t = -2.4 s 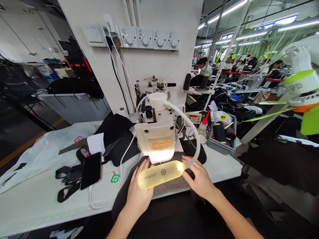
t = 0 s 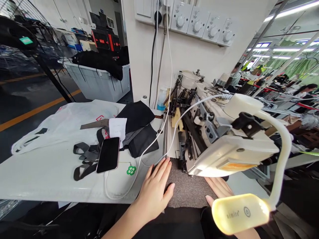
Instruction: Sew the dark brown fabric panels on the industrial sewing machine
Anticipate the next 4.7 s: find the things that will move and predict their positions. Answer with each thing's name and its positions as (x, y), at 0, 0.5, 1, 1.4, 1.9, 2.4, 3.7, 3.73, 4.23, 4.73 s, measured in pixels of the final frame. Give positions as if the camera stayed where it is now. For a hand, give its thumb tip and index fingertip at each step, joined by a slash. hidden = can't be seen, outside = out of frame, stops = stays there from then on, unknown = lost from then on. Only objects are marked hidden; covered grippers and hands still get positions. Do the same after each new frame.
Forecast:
dark brown fabric panel: (188, 189) (196, 209) (197, 204) (196, 203) (196, 202) (195, 199) (195, 201) stops
left hand: (171, 183)/(173, 163) (173, 181)/(175, 163) (178, 185)/(181, 170) (177, 183)/(177, 168) (178, 183)/(177, 168) (180, 184)/(178, 167) (177, 189)/(177, 170) (177, 189)/(177, 170) (177, 187)/(177, 169) (177, 185)/(178, 166)
right hand: (208, 195)/(207, 177) (210, 185)/(204, 175) (211, 187)/(205, 169) (212, 186)/(205, 168) (212, 186)/(205, 168) (211, 185)/(204, 170) (212, 191)/(206, 173) (212, 191)/(207, 173) (212, 188)/(206, 172) (210, 186)/(205, 169)

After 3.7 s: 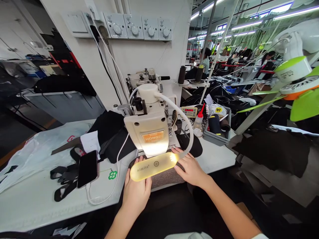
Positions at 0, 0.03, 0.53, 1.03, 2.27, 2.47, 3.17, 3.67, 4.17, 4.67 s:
dark brown fabric panel: (163, 178) (163, 178) (163, 178) (164, 179) (160, 180) (161, 193) (160, 216) (154, 206) hidden hidden
dark brown fabric panel: hidden hidden hidden hidden hidden hidden hidden hidden (166, 216) (162, 226)
left hand: (148, 174)/(146, 160) (148, 174)/(146, 160) (147, 173)/(146, 159) (147, 171)/(146, 156) (132, 159)/(127, 166) (132, 183)/(128, 187) (117, 224)/(113, 229) (115, 200)/(116, 192) (147, 218)/(148, 214) (145, 229)/(148, 227)
right hand: (176, 165)/(170, 153) (176, 165)/(170, 153) (175, 163)/(170, 153) (175, 162)/(169, 150) (178, 148)/(182, 151) (188, 166)/(192, 164) (199, 185)/(203, 185) (183, 176)/(183, 169) (185, 189)/(182, 185) (176, 224)/(174, 223)

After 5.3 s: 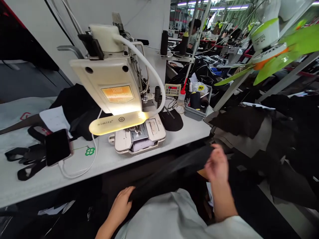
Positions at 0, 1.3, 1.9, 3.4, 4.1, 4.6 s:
dark brown fabric panel: (172, 173) (144, 187) (143, 188) (148, 145) (145, 134) (145, 133)
left hand: (127, 201)/(136, 189) (112, 210)/(123, 197) (124, 192)/(120, 199) (122, 142)/(124, 132) (123, 146)/(119, 132) (124, 147)/(122, 133)
right hand: (211, 151)/(212, 151) (163, 169)/(159, 167) (163, 171)/(164, 174) (155, 134)/(151, 124) (158, 133)/(153, 122) (158, 133)/(153, 122)

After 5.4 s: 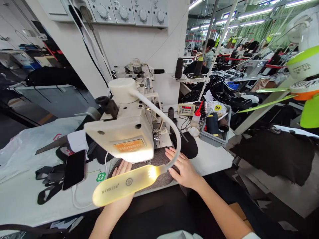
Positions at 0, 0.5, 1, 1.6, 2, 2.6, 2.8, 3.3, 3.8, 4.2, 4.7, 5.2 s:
dark brown fabric panel: (157, 181) (152, 184) (152, 186) (153, 187) (152, 187) (152, 187) (152, 186) (152, 185) (149, 190) (149, 190) (138, 177) (144, 175)
left hand: (135, 176)/(135, 161) (136, 175)/(134, 158) (136, 179)/(133, 162) (137, 181)/(134, 164) (135, 179)/(130, 161) (134, 176)/(132, 159) (135, 175)/(133, 159) (138, 173)/(139, 157) (128, 178)/(133, 160) (132, 176)/(133, 157) (125, 175)/(126, 158) (128, 175)/(126, 157)
right hand: (170, 168)/(165, 154) (170, 168)/(165, 155) (171, 171)/(165, 157) (171, 172)/(165, 157) (170, 169)/(164, 155) (169, 166)/(164, 152) (170, 166)/(164, 153) (168, 175)/(166, 157) (164, 176)/(161, 158) (162, 172)/(160, 156) (165, 171)/(156, 157) (168, 172)/(163, 157)

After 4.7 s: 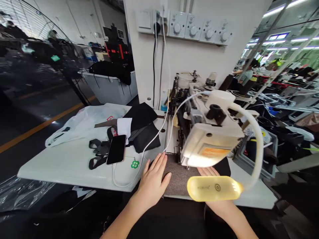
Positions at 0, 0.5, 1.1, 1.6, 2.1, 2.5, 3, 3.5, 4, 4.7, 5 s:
dark brown fabric panel: (177, 179) (183, 179) (183, 180) (186, 173) (189, 192) (189, 193) (188, 193) (189, 193) stops
left hand: (167, 173)/(167, 157) (169, 173)/(169, 155) (168, 173)/(169, 155) (170, 173)/(172, 157) (172, 174)/(174, 158) (172, 172)/(171, 157) (173, 174)/(173, 159) (174, 176)/(174, 159) (173, 179)/(173, 162) (173, 179)/(173, 161) (172, 177)/(172, 158)
right hand: (203, 183)/(198, 166) (206, 186)/(204, 169) (205, 183)/(206, 167) (206, 181)/(202, 164) (205, 182)/(203, 165) (205, 182)/(202, 164) (206, 181)/(202, 165) (206, 182)/(202, 166) (206, 186)/(202, 170) (206, 185)/(202, 168) (206, 182)/(202, 165)

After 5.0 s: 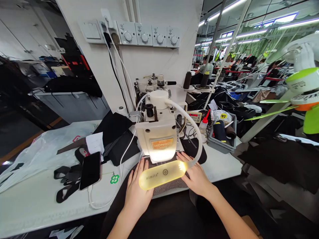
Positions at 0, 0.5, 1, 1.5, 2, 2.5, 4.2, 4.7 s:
dark brown fabric panel: (168, 187) (167, 186) (165, 184) (165, 200) (169, 226) (154, 220) hidden hidden
dark brown fabric panel: hidden hidden hidden hidden hidden hidden (174, 228) outside
left hand: (150, 177)/(147, 160) (135, 169)/(136, 166) (132, 165)/(132, 166) (133, 199)/(132, 197) outside (113, 206)/(116, 199) (143, 231)/(145, 233) outside
right hand: (180, 171)/(176, 157) (187, 156)/(184, 152) (185, 157)/(185, 157) (198, 183)/(200, 179) (210, 196)/(216, 199) (184, 182)/(184, 177) unknown

